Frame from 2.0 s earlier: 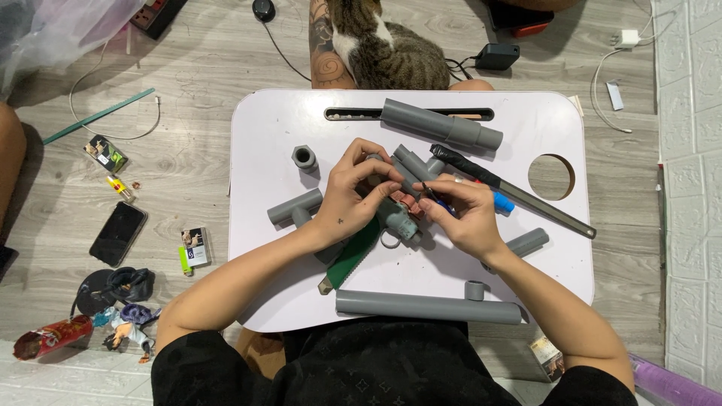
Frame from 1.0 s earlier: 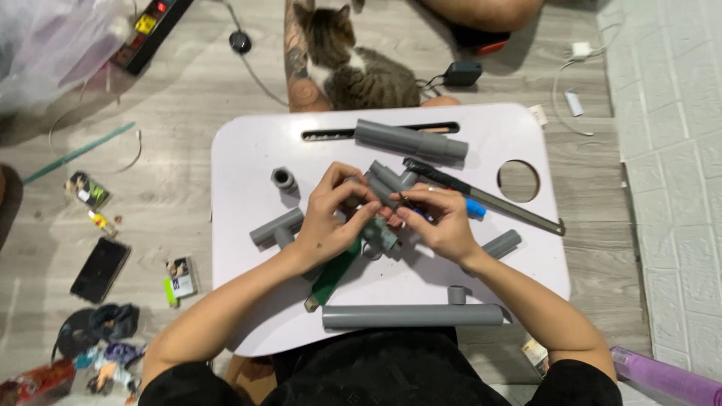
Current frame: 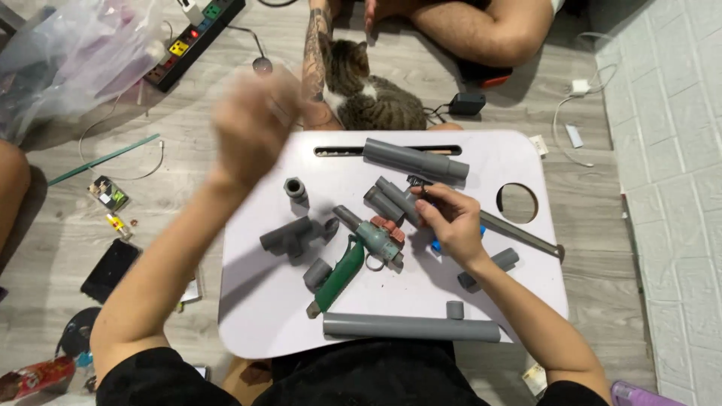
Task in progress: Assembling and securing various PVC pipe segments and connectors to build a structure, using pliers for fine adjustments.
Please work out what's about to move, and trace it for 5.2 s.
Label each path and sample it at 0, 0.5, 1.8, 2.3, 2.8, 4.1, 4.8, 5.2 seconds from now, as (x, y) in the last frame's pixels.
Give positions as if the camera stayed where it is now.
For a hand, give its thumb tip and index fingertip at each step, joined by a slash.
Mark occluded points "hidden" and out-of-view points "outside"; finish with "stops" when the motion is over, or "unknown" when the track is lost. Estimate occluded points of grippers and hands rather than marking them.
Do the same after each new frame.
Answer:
blue-handled cutting pliers: (432, 203) (426, 207) (419, 216) (415, 215) (412, 220) (413, 220) (411, 220) (417, 216)
cluster of short gray PVC rings: (374, 232) (354, 178) (352, 204) (354, 208) (375, 211) (374, 213) (370, 214) (365, 213)
left hand: (294, 86)/(291, 96) (359, 194)/(386, 173) (373, 207)/(373, 186) (369, 202)/(374, 204) (375, 207)/(377, 209) (364, 208)/(379, 212) (370, 212)/(380, 215) (371, 212)/(378, 211)
right hand: (417, 203)/(412, 191) (408, 205)/(404, 190) (399, 208)/(399, 197) (397, 208)/(395, 197) (393, 212)/(393, 201) (394, 214)/(392, 203) (394, 216)/(391, 204) (395, 211)/(394, 197)

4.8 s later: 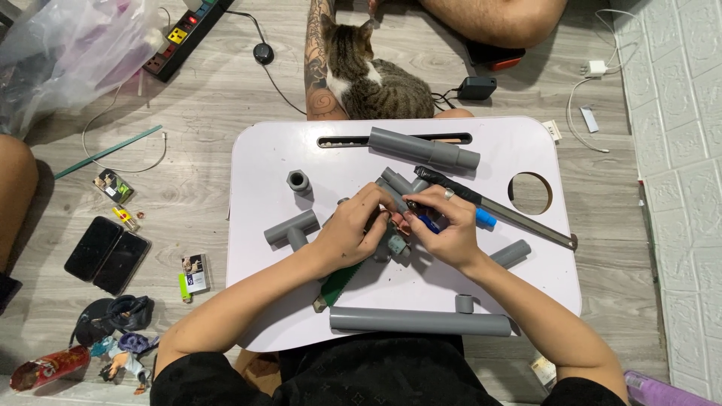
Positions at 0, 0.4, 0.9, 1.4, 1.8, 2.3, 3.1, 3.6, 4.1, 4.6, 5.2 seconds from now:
blue-handled cutting pliers: (425, 217) (432, 212) (446, 204) (429, 210) (430, 211) (425, 215) (436, 212) (441, 208) (436, 213) (426, 215) (422, 213)
cluster of short gray PVC rings: (384, 211) (378, 210) (371, 210) (391, 216) (397, 213) (397, 216) (403, 208) (407, 204) (402, 207) (400, 211) (393, 209)
left hand: (384, 209)/(394, 212) (385, 208)/(392, 208) (385, 208)/(389, 208) (392, 210)/(399, 209) (391, 204)/(399, 203) (390, 203)/(394, 209) (398, 199)/(402, 201) (402, 199)/(405, 196) (397, 199)/(404, 193) (391, 199)/(378, 210) (387, 195)/(376, 206)
right hand: (407, 212)/(405, 200) (409, 207)/(408, 192) (433, 194)/(417, 192) (403, 220)/(402, 210) (401, 225)/(405, 212) (397, 223)/(401, 207) (404, 210)/(405, 198) (398, 216)/(408, 196) (397, 213)/(405, 199) (390, 223)/(398, 193) (390, 219)/(395, 196)

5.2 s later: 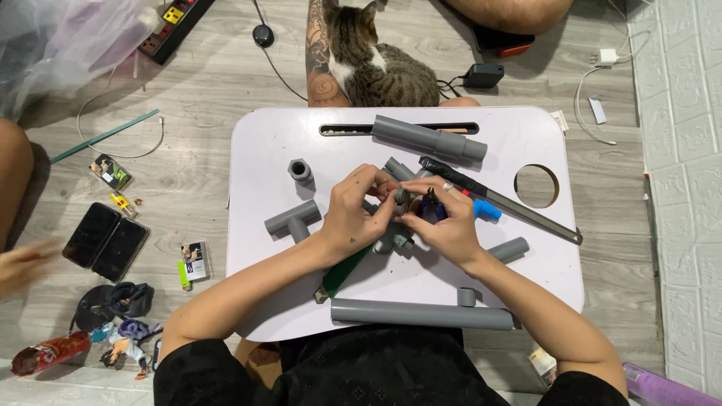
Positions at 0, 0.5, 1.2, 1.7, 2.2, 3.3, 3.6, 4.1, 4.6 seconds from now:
left hand: (395, 187)/(384, 197) (396, 190)/(401, 184) (399, 201)/(392, 199) (400, 203)/(390, 209) (398, 199)/(398, 200) (395, 191)/(397, 192) (394, 188)/(395, 187) (393, 193)/(398, 192) (392, 187)/(396, 188)
right hand: (398, 211)/(403, 187) (397, 212)/(404, 188) (396, 224)/(399, 196) (394, 227)/(400, 199) (396, 223)/(401, 196) stops

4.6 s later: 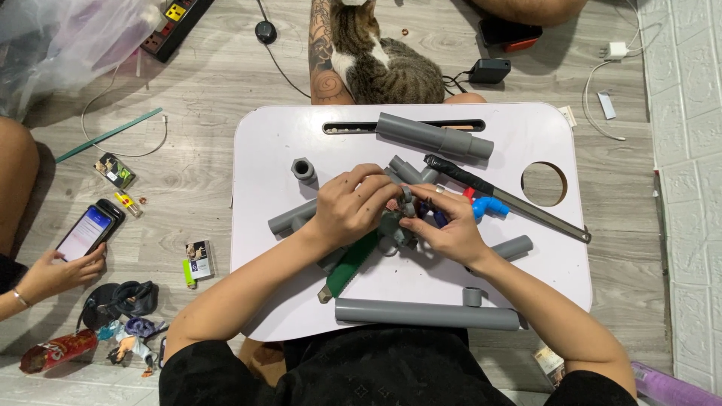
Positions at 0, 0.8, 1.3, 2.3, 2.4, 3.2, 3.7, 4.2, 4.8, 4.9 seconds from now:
blue-handled cutting pliers: (432, 211) (431, 212) (437, 216) (440, 207) (444, 205) (433, 227) (423, 238) (440, 219) (436, 199) (434, 198)
cluster of short gray PVC rings: (405, 203) (406, 206) (406, 208) (409, 201) (411, 198) (405, 196) (392, 190) (399, 184) (382, 176) (384, 173)
left hand: (391, 186)/(396, 187) (396, 184)/(397, 187) (400, 191)/(396, 193) (402, 200)/(406, 196) (403, 199)/(407, 196) (394, 187)/(393, 186) (382, 175)/(381, 179) (396, 183)/(400, 163) (382, 180)/(392, 157) (377, 173)/(384, 157)
right hand: (397, 219)/(398, 190) (394, 219)/(402, 187) (398, 220)/(405, 193) (405, 221)/(404, 181) (406, 214)/(407, 177) (406, 215)/(405, 201) (400, 228)/(393, 214) (407, 211)/(414, 175) (440, 199)/(441, 190) (435, 197)/(436, 186)

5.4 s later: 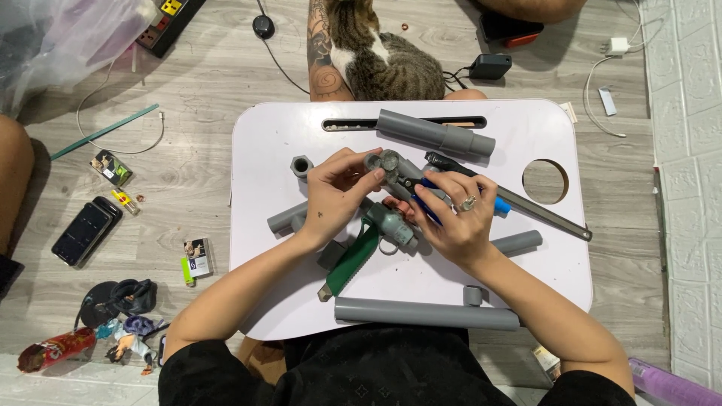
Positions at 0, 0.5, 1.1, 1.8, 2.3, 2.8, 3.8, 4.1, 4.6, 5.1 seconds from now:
blue-handled cutting pliers: (424, 192) (423, 188) (434, 194) (426, 193) (426, 204) (433, 200) (434, 201) (426, 193) (433, 215) (419, 245)
cluster of short gray PVC rings: (386, 167) (388, 169) (391, 169) (392, 171) (392, 173) (383, 163) (392, 172) (390, 172) (395, 181) (358, 210)
left hand: (384, 170)/(383, 148) (388, 179)/(381, 154) (385, 177)/(382, 158) (384, 173)/(388, 160) (384, 174)/(387, 162) (378, 170)/(377, 158) (385, 180)/(386, 164) (383, 178)/(384, 161) (384, 182)/(390, 167) (351, 222)/(355, 194)
right hand: (410, 196)/(412, 186) (416, 192)/(416, 182) (420, 189)/(424, 181) (435, 193)/(427, 186) (439, 195)/(427, 193) (419, 198)/(423, 186) (420, 197)/(424, 189) (424, 199)/(422, 189) (443, 199)/(430, 199) (424, 224)/(403, 221)

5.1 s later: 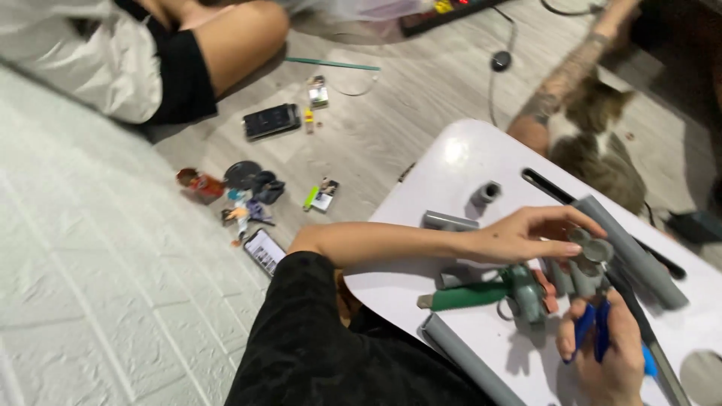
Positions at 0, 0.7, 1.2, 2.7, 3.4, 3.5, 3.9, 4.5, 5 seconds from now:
blue-handled cutting pliers: (594, 320) (579, 311) (583, 315) (608, 315) (633, 312) (636, 317) (632, 318) (631, 320) (625, 322)
cluster of short gray PVC rings: (591, 250) (550, 272) (556, 276) (574, 278) (580, 266) stops
left hand: (574, 255)/(600, 236) (565, 285)/(573, 284) (571, 291)/(573, 290) (585, 282)/(594, 277) (620, 290)/(622, 281) (614, 284)/(618, 277) (609, 284)/(610, 272) (609, 284)/(612, 274) (603, 283)/(608, 276)
right hand: (620, 306)/(591, 289) (602, 301)/(584, 288) (602, 307)/(592, 295) (624, 322)/(624, 305) (631, 316)/(631, 305) (633, 315)/(637, 305) (618, 308)/(626, 299) (617, 309)/(627, 301) (609, 309)/(622, 297)

